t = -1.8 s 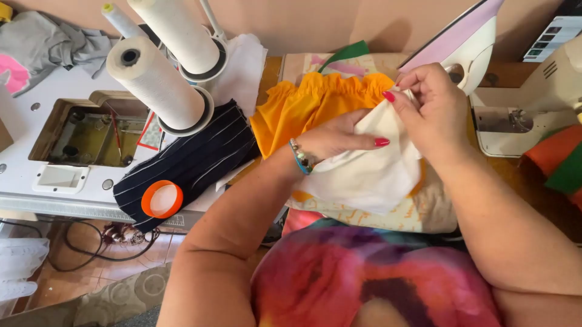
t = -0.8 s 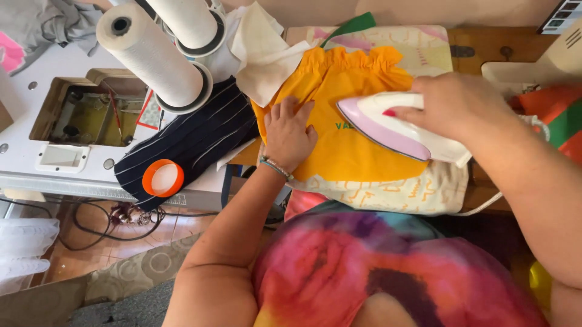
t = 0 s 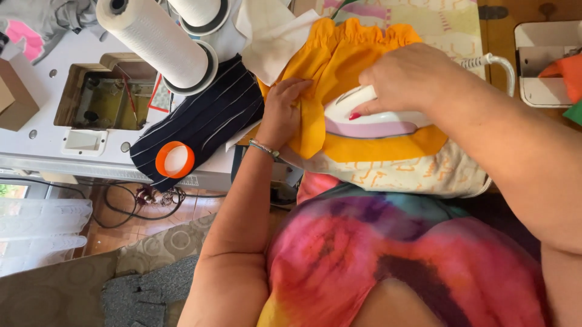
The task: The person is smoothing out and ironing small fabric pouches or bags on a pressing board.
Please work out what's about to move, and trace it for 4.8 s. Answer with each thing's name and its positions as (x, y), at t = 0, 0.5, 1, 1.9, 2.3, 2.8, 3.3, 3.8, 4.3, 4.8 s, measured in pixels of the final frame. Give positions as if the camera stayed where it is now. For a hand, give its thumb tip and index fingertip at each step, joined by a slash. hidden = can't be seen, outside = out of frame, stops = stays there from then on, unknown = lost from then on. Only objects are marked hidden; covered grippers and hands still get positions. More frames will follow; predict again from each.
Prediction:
white and lilac iron: (380, 113) (423, 126) (401, 97) (375, 109) (394, 135) (407, 108) (376, 100) (419, 138) (404, 87) (445, 85)
yellow gathered pouch with green lettering and strap: (341, 95) (357, 97) (355, 82) (339, 88) (358, 89) (355, 87) (348, 79) (365, 92) (362, 99) (371, 94)
left hand: (292, 99)/(311, 83) (290, 111)/(307, 85) (325, 89)/(311, 81) (322, 84)/(307, 93) (322, 82)/(310, 91) (324, 82)/(301, 90) (317, 79)/(308, 90) (317, 74)/(304, 88) (316, 80)/(305, 90) (321, 85)/(304, 91)
right hand: (355, 119)/(387, 97) (410, 124)/(440, 107) (385, 96)/(415, 75) (355, 111)/(388, 92) (392, 139)/(417, 121) (398, 109)/(435, 91) (361, 103)/(393, 82) (413, 145)/(448, 125) (384, 79)/(423, 64) (430, 67)/(470, 57)

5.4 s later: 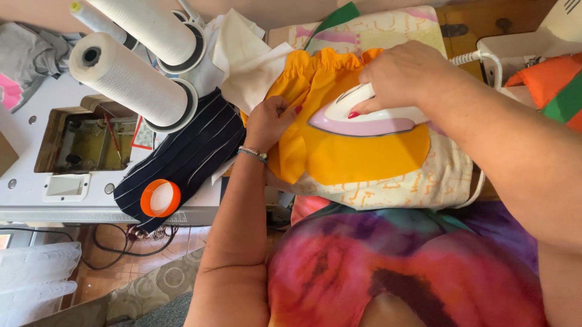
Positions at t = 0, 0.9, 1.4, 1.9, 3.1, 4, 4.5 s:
white and lilac iron: (368, 112) (380, 110) (371, 110) (365, 155) (368, 140) outside outside
yellow gathered pouch with green lettering and strap: (338, 136) (340, 125) (341, 138) (338, 112) (331, 107) (347, 119) (345, 123)
left hand: (297, 109)/(284, 118) (295, 108)/(284, 119) (296, 109)/(284, 120) (297, 106)/(288, 113) (295, 108)/(289, 113) (293, 108)/(286, 117) (302, 79)/(290, 73)
right hand: (353, 116)/(379, 95) (362, 112)/(392, 89) (358, 114)/(377, 90) (354, 160)/(374, 140) (357, 141)/(376, 125) outside (466, 21)/(487, 18)

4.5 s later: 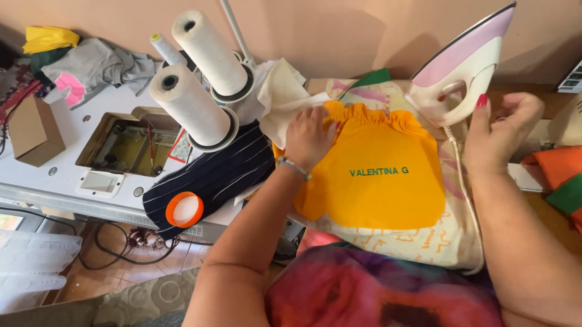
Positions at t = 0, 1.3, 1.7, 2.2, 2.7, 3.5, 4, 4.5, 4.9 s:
yellow gathered pouch with green lettering and strap: (368, 168) (384, 189) (389, 246) (428, 259) (472, 241) (511, 252) (466, 208) (455, 228) (434, 293)
left hand: (335, 123)/(325, 117) (353, 156)/(359, 140) (364, 242)/(382, 252) (341, 239)/(419, 210) (376, 223)/(396, 163) (440, 244)/(447, 184) (407, 159)/(408, 154) (417, 151)/(421, 122) (388, 319)/(373, 283)
right hand: (488, 101)/(508, 102) (452, 146)/(444, 128) (412, 198)/(422, 195) (486, 175)/(489, 169) (495, 190)/(485, 182) (576, 173)/(577, 160) outside (578, 193)/outside (519, 297)/(528, 295)

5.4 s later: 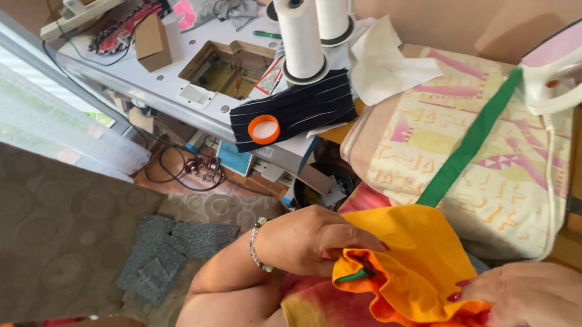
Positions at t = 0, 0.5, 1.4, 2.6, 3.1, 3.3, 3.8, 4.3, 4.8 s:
yellow gathered pouch with green lettering and strap: (405, 259) (398, 239) (326, 180) (341, 140) (349, 133) (351, 134) (353, 114) stops
white pressing cloth: (387, 65) (387, 65) (387, 65) hidden outside outside outside outside outside
left hand: (347, 259)/(381, 248) (346, 288)/(382, 193) (315, 136)/(325, 133) (390, 45)/(381, 54) (364, 108)/(369, 106) (396, 112)/(406, 98) (492, 201)/(515, 170) (497, 204)/(521, 174) (497, 206)/(519, 176)
right hand: (484, 318)/(457, 306) (433, 250)/(438, 247) (429, 149)/(422, 145) unknown

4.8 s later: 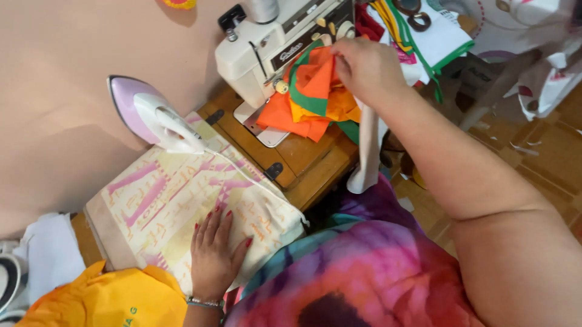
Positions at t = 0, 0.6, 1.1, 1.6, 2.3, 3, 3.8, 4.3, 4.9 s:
white pressing cloth: (367, 150) (296, 193) (290, 250) (292, 244) (293, 227) (275, 193) (255, 215) (277, 261) (194, 238)
orange fabric pouch with green band: (314, 80) (281, 158) (216, 209) (204, 210) (227, 252) (191, 206) (152, 232) stops
left hand: (249, 241)/(230, 215) (224, 215)/(265, 199) (191, 239)/(198, 214) (167, 221)/(157, 219) (198, 309)/(205, 299) (145, 227)/(132, 225) (215, 275)/(219, 264) outside/(232, 320) (129, 254)/(114, 267)
right hand: (339, 60)/(330, 54) (255, 215)/(255, 215) (288, 238)/(285, 235) (294, 235)/(288, 234) (294, 210)/(282, 210) (207, 157)/(206, 150) (256, 158)/(257, 149) (305, 214)/(294, 203) (214, 160)/(216, 152)

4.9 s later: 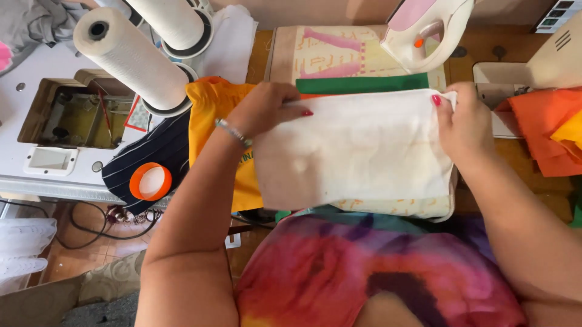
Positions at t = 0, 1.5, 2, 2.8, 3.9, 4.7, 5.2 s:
white and lilac iron: (427, 31) (384, 135) (374, 127) (405, 117) (385, 133) (331, 99) (398, 90)
white pressing cloth: (355, 147) (358, 159) stops
left hand: (309, 112)/(289, 110) (364, 106)/(372, 83) (420, 69)/(409, 78) (349, 133)/(338, 100) (348, 167)/(356, 149) (365, 172)/(367, 160) (361, 179)/(354, 182)
right hand: (440, 99)/(449, 94) (354, 100)/(387, 110) (353, 91)/(385, 102) (386, 96)/(417, 101) (370, 112)/(393, 110) (315, 75)/(338, 71) (378, 60)/(412, 67)

